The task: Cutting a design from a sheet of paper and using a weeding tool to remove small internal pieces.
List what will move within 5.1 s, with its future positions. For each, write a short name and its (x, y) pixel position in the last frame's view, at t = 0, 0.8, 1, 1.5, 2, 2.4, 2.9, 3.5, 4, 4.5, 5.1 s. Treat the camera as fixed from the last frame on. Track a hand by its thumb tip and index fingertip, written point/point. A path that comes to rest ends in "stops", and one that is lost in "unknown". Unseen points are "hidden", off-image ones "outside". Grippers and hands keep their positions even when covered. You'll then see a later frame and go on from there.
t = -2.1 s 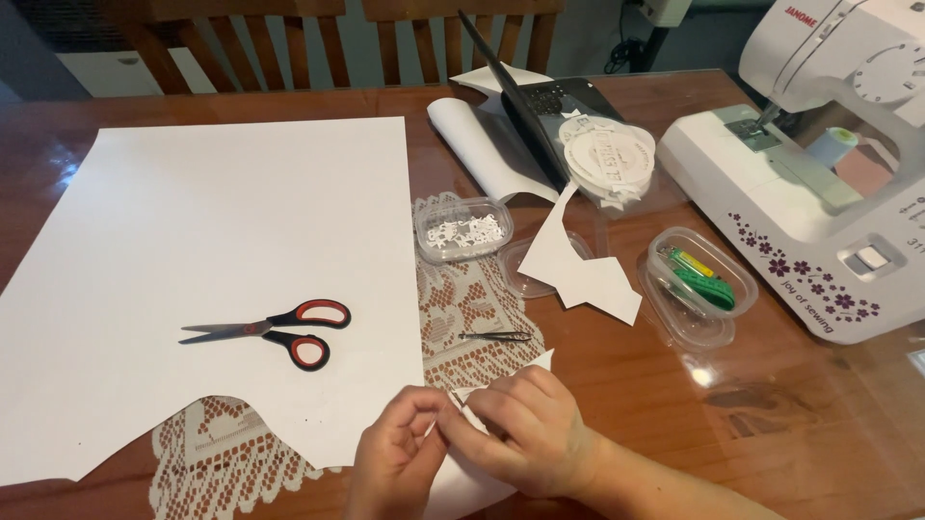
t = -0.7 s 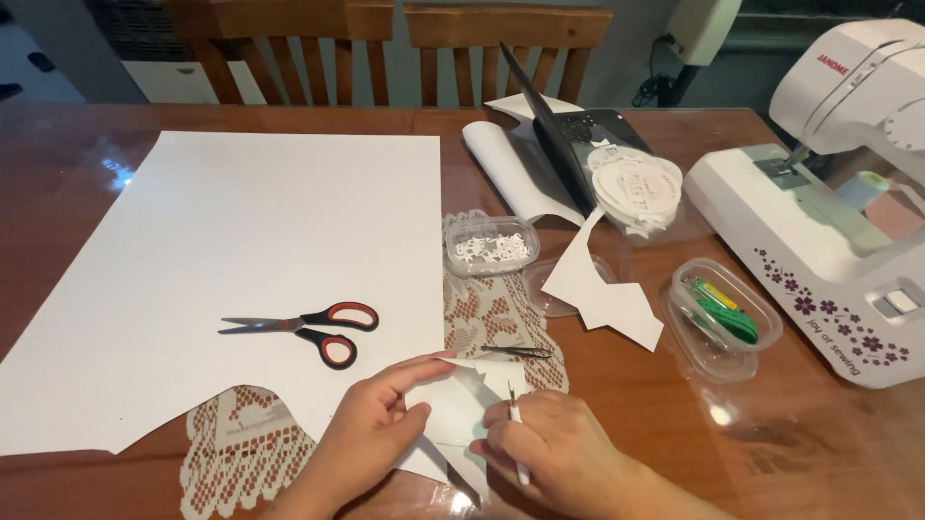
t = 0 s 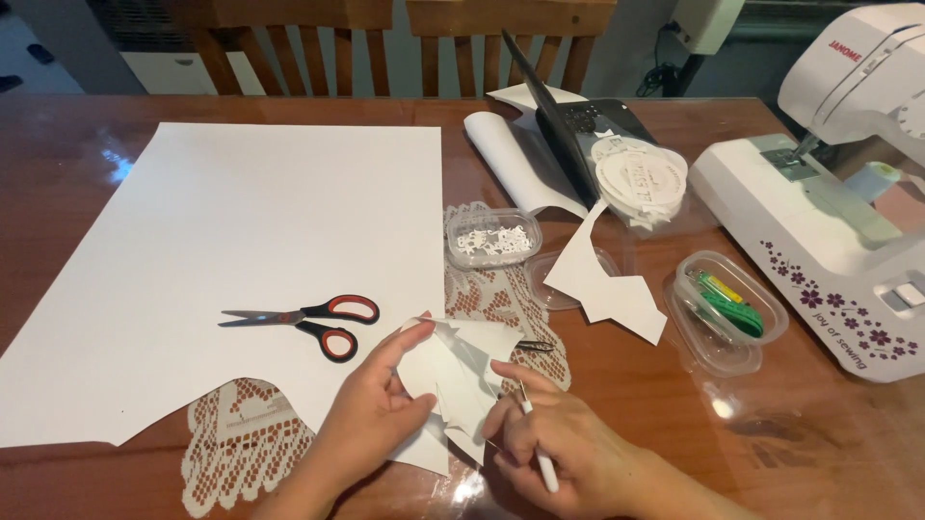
white paper ring-and-banner cutout: (455, 377) (465, 391) (458, 393) (461, 397) (453, 364) (457, 354) (446, 324) (456, 350) (475, 375) (491, 391) (485, 413)
white weeding tool: (538, 441) (499, 443) (505, 440) (500, 447) (533, 428) (559, 395) (574, 359) (564, 361) (643, 292) (753, 260) outside
small curled paper scrap: hidden hidden hidden hidden (470, 449) (494, 423) (507, 399) (501, 403) (597, 312) (687, 268) (869, 256)
left hand: (429, 400)/(433, 324) (433, 424)/(456, 364) (423, 418)/(447, 367) (431, 431)/(455, 377) (417, 422)/(441, 376) (415, 422)/(442, 371) (409, 386)/(414, 334) (424, 404)/(430, 335) (416, 422)/(445, 355) (409, 427)/(452, 364) (415, 437)/(456, 374)
right hand: (500, 454)/(531, 460) (494, 457)/(492, 460) (486, 453)/(495, 459) (499, 452)/(493, 464) (544, 426)/(525, 435) (557, 398)/(553, 406) (553, 376)/(568, 370) (538, 377)/(556, 369) (608, 300)/(631, 287) (702, 257)/(744, 253) (879, 242)/outside

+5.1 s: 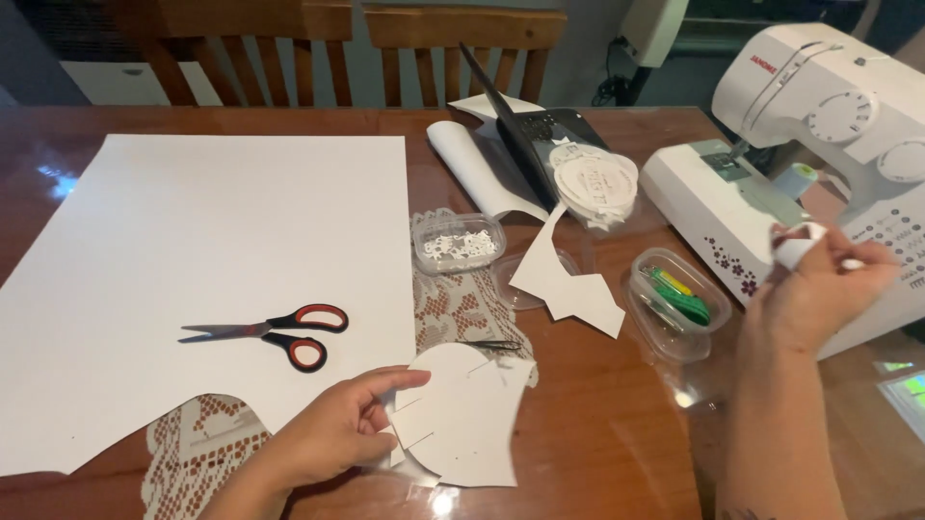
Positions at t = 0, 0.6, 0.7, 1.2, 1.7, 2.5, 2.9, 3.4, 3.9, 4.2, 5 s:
white paper ring-and-banner cutout: (458, 415) (482, 436) (465, 443) (489, 432) (424, 322) (413, 317) (443, 347) (432, 332) (475, 346) (425, 334) (410, 324)
white weeding tool: (850, 264) (269, 300) (123, 313) (5, 361) (546, 322) (472, 347) (515, 310) (482, 330) (537, 282) (597, 227) (518, 251)
small curled paper scrap: (796, 247) (295, 315) (180, 384) outside stops
left hand: (389, 443)/(428, 377) (409, 472)/(463, 413) (413, 465)/(456, 407) (431, 395)/(425, 390) (392, 391)/(367, 308) (413, 400)/(395, 340) (423, 410)/(407, 345) (421, 409)/(399, 343) (423, 414)/(402, 349) (405, 405)/(375, 341) (356, 383)/(309, 301)
right hand: (804, 235)/(847, 252) (268, 339)/(259, 311) (145, 344)/(113, 328) outside/(0, 371) (477, 321)/(524, 324) (427, 357)/(463, 349) (470, 302)/(509, 300) (425, 373)/(476, 335) (496, 271)/(534, 270) (540, 232)/(582, 230) (466, 270)/(510, 251)

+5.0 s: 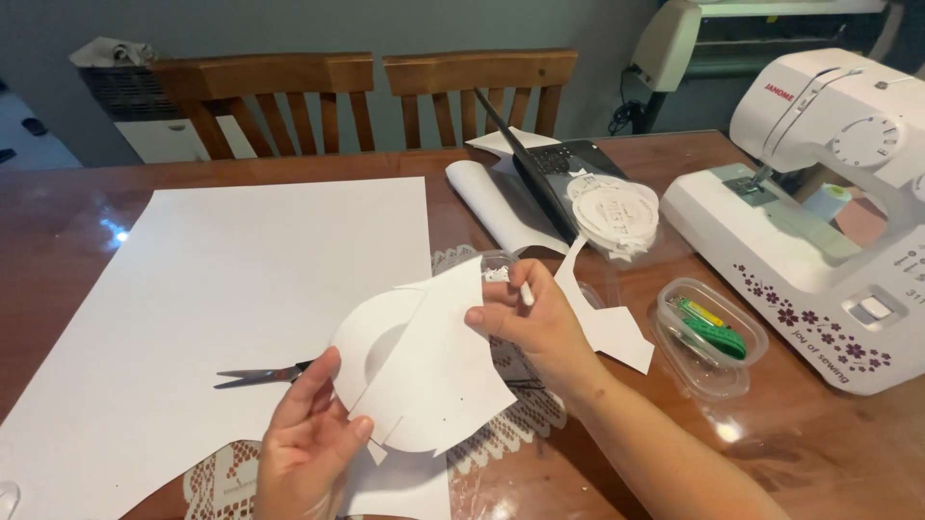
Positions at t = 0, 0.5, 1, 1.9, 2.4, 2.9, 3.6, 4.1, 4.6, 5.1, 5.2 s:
white paper ring-and-banner cutout: (419, 368) (433, 413) (436, 415) (442, 410) (452, 473) (410, 425) (311, 394) (287, 383) (309, 390) (399, 450) (394, 460)
white weeding tool: (525, 292) (495, 365) (494, 397) (577, 306) (497, 332) (555, 282) (603, 254) (551, 340) (529, 376) (455, 409) (448, 423)
long curved paper offcut: hidden hidden hidden (481, 327) (455, 377) (462, 341) (546, 322) (590, 424) (542, 457) stops
left hand: (366, 430)/(323, 347) (402, 419)/(408, 380) (407, 433)/(411, 395) (387, 418)/(392, 379) (411, 426)/(437, 421) (333, 391)/(372, 389) (217, 366)/(242, 354) (192, 366)/(216, 355) (220, 366)/(243, 357) (344, 392)/(372, 379) (356, 398)/(385, 386)
right hand: (473, 313)/(516, 292) (440, 356)/(479, 362) (436, 379)/(475, 394) (509, 297)/(553, 301) (446, 360)/(480, 339) (505, 304)/(536, 284) (544, 276)/(579, 254) (510, 375)/(542, 348) (477, 393)/(508, 381) (403, 426)/(444, 422) (401, 433)/(439, 441)

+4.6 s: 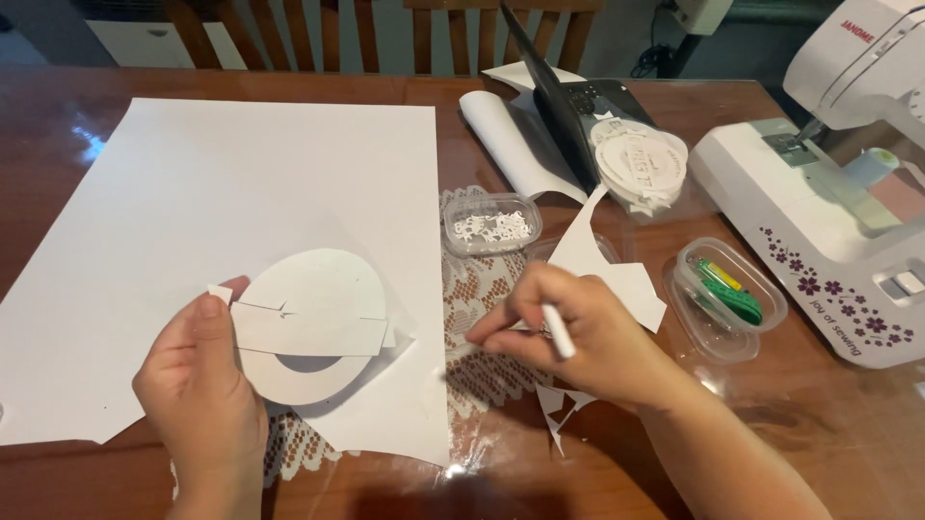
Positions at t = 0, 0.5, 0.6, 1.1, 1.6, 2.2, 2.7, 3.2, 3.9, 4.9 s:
white paper ring-and-banner cutout: (309, 326) (407, 395) (401, 404) (396, 395) (357, 374) (299, 334) (364, 361) (410, 354) (398, 350) (382, 310)
white weeding tool: (555, 328) (472, 357) (462, 371) (487, 352) (500, 355) (528, 347) (510, 311) (539, 287) (533, 287) (728, 239)
half-moon paper scrap: hidden hidden hidden (412, 356) (393, 350) (498, 413) (497, 393) stops
left hand: (211, 295)/(236, 286) (348, 332)/(378, 319) (362, 338)/(391, 327) (325, 323)/(357, 315) (268, 307)/(301, 298) (209, 297)/(239, 285) (272, 300)/(302, 292) (309, 330)/(334, 279) (369, 350)/(389, 336) (330, 323)/(344, 339)
right hand: (494, 341)/(532, 332) (414, 371)/(459, 370) (411, 378)/(452, 389) (429, 358)/(476, 363) (444, 364)/(490, 353) (510, 372)/(522, 354) (472, 341)/(504, 322) (473, 307)/(525, 291) (473, 302)/(519, 291) (677, 208)/(639, 220)

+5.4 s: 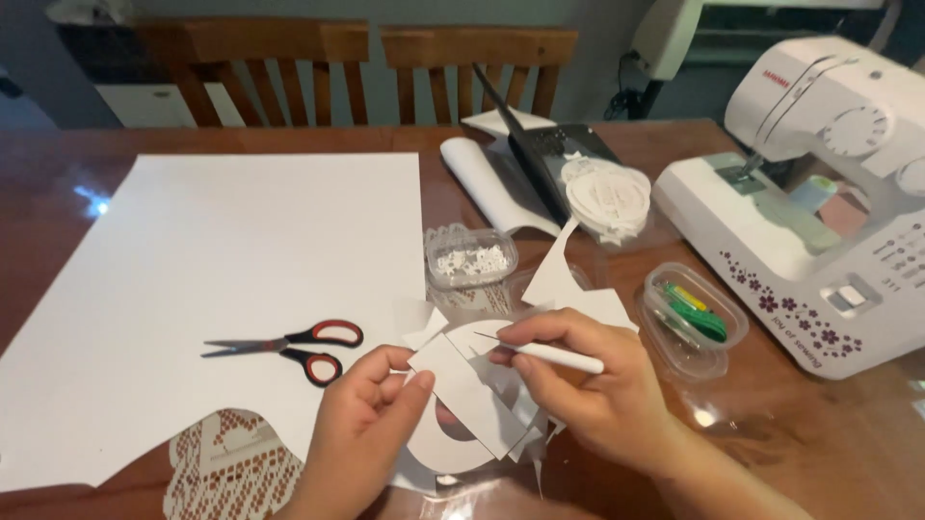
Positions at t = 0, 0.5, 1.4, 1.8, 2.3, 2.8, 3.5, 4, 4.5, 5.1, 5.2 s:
white paper ring-and-banner cutout: (468, 396) (487, 345) (483, 384) (481, 388) (481, 388) (482, 389) (485, 378) (474, 364) (471, 379) (467, 386) (466, 386)
white weeding tool: (549, 354) (575, 305) (566, 332) (567, 330) (565, 332) (558, 333) (570, 325) (562, 295) (562, 345) (552, 333) (551, 333)
left hand: (427, 376)/(430, 373) (452, 334)/(456, 300) (459, 336)/(471, 331) (459, 336)/(475, 329) (459, 337)/(475, 326) (459, 335)/(475, 331) (443, 327)/(442, 358) (447, 329)/(450, 308) (451, 334)/(439, 302) (452, 340)/(446, 311) (451, 341)/(446, 312)
right hand: (519, 359)/(511, 337) (555, 308)/(540, 286) (512, 343)/(527, 324) (512, 344)/(526, 324) (510, 343)/(523, 325) (504, 344)/(519, 327) (515, 339)/(526, 321) (517, 309)/(529, 298) (507, 348)/(515, 334) (501, 341)/(513, 328) (500, 341)/(514, 329)

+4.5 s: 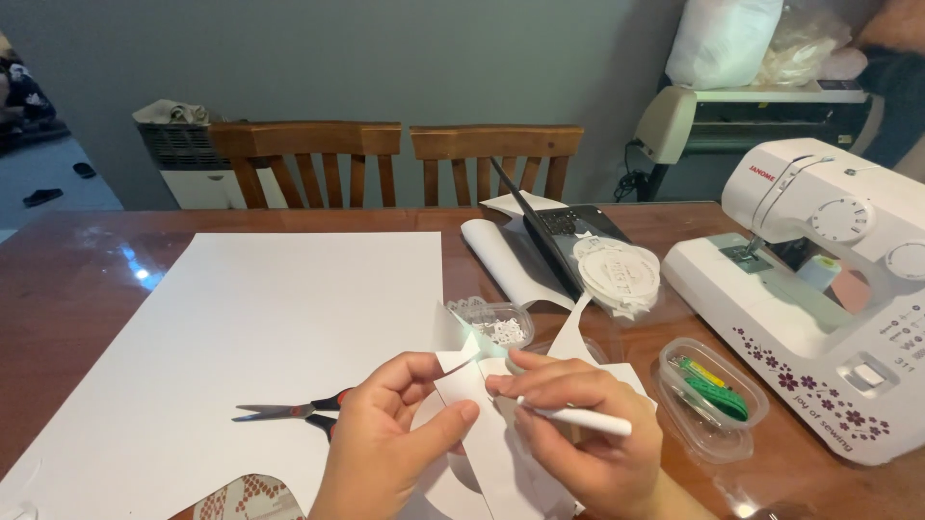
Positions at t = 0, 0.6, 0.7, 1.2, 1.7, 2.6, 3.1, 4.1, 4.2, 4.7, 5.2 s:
white paper ring-and-banner cutout: (491, 448) (487, 454) (486, 454) (487, 456) (487, 457) (486, 431) (491, 429) (481, 432) stops
white weeding tool: (572, 416) (563, 405) (562, 405) (561, 405) (557, 410) (577, 379) (571, 362) (571, 404) stops
left hand: (472, 405)/(462, 374) (473, 410)/(467, 383) (472, 411)/(468, 384) (475, 412)/(470, 386) (474, 413)/(466, 392) (465, 404)/(455, 360) (482, 412)/(487, 378) (476, 406)/(483, 390) (476, 407)/(485, 391) (479, 410)/(489, 395) (480, 410)/(490, 398)
right hand: (523, 418)/(531, 405) (518, 411)/(529, 400) (517, 412)/(529, 400) (516, 411)/(529, 399) (514, 418)/(524, 409) (535, 389)/(544, 380) (534, 380)/(547, 369) (523, 410)/(538, 402) stops

